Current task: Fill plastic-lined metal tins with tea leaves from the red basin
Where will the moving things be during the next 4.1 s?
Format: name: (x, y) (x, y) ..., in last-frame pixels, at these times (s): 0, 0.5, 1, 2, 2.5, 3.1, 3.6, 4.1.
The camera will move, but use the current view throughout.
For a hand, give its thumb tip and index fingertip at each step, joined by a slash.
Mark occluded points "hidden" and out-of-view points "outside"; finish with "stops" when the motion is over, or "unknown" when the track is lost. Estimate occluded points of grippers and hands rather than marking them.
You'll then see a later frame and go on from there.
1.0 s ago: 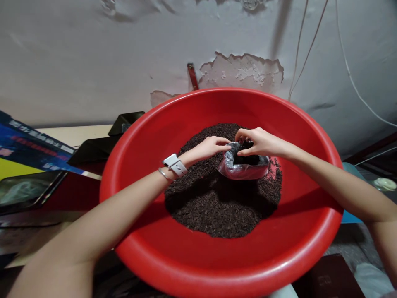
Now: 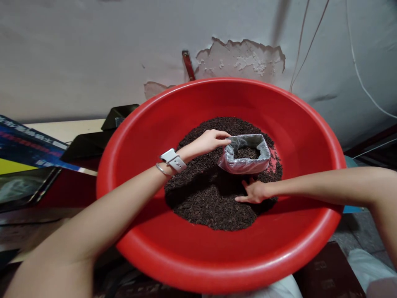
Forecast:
clear plastic liner bag: (246, 155) (245, 155) (252, 142) (245, 155) (245, 155) (245, 155) (247, 151) (246, 157)
right hand: (235, 201)/(243, 180) (234, 211)/(230, 194) (223, 174)/(215, 161) (221, 206)/(224, 188) (213, 223)/(216, 191) (214, 220)/(215, 195) (205, 200)/(200, 180) (235, 147)/(234, 138)

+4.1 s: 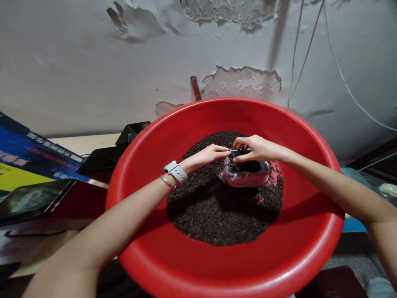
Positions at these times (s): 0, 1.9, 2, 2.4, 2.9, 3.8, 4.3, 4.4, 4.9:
clear plastic liner bag: (246, 170) (245, 168) (244, 168) (246, 161) (244, 170) (244, 167) (244, 165) stops
left hand: (232, 155)/(233, 158) (231, 153)/(234, 155) (231, 153)/(234, 155) (232, 154)/(233, 158) (231, 153)/(234, 155) (230, 157)/(229, 169) (230, 152)/(229, 152) (231, 151)/(228, 150) (233, 146)/(226, 142)
right hand: (235, 161)/(234, 152) (235, 230)/(236, 211) unknown

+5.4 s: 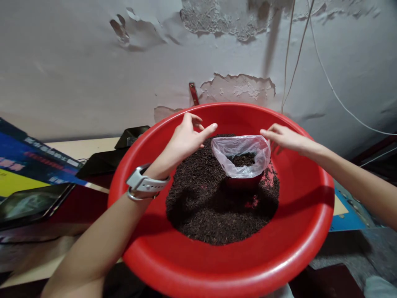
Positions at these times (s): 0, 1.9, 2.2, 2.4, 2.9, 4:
clear plastic liner bag: (241, 156) (243, 157) (246, 158) (246, 157) (245, 171) (249, 171)
right hand: (260, 137)/(267, 140) (276, 164)/(267, 135) (253, 153)/(254, 154) (245, 149)/(243, 153) (253, 160)/(244, 157) (309, 200)/(308, 193)

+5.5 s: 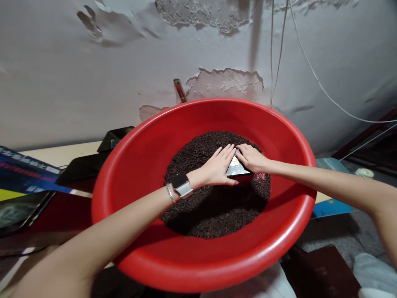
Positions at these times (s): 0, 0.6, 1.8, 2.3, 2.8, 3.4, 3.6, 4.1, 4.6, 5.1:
dark red metal tin: (236, 175) (239, 174) (374, 213) (340, 186) hidden hidden hidden hidden hidden hidden
black tin lid: (236, 165) (237, 163) (385, 204) (341, 180) hidden hidden hidden hidden hidden hidden
dark red metal tin: (43, 217) (43, 217) (43, 217) (43, 217) (43, 217) (55, 223) (49, 227) outside (241, 152) (233, 167)
black tin lid: (16, 214) (16, 214) (16, 214) (16, 214) (16, 214) outside outside hidden (231, 144) (229, 156)
left hand: (236, 184)/(237, 150) (230, 180)/(236, 153) outside (395, 229)/outside unknown
right hand: (235, 154)/(234, 152) (246, 182)/(232, 146) unknown

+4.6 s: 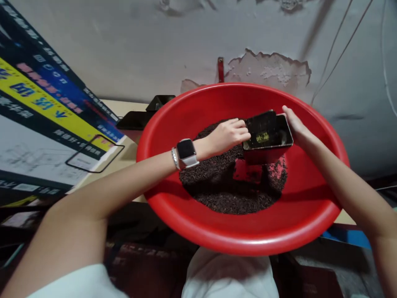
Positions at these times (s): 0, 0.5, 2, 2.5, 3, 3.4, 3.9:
dark red metal tin: (267, 142) (253, 157) (257, 162) (258, 160) (257, 160) stops
black tin lid: (261, 131) (253, 144) (291, 127) (273, 144) (279, 163) stops
clear plastic liner bag: hidden hidden (260, 160) (260, 160) (255, 159) (256, 150) (251, 149)
left hand: (244, 136)/(240, 141) (238, 145)/(234, 151) (242, 167)/(241, 170) (244, 166)/(243, 170) (243, 168)/(240, 170) (250, 163)/(247, 162) (241, 141)/(242, 148)

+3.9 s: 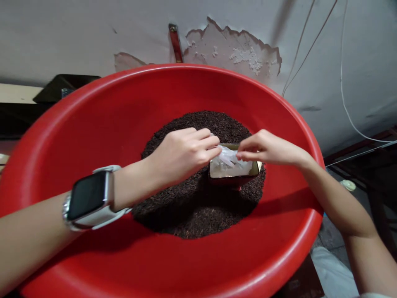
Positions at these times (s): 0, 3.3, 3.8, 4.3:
clear plastic liner bag: (228, 159) (232, 169) (237, 168) (237, 168)
left hand: (215, 149)/(216, 155) (218, 139)/(220, 140) (209, 132)/(204, 125) (213, 121)/(210, 125)
right hand: (237, 156)/(240, 161) (219, 167)/(217, 165) (246, 125)/(243, 126) (234, 151)/(236, 149)

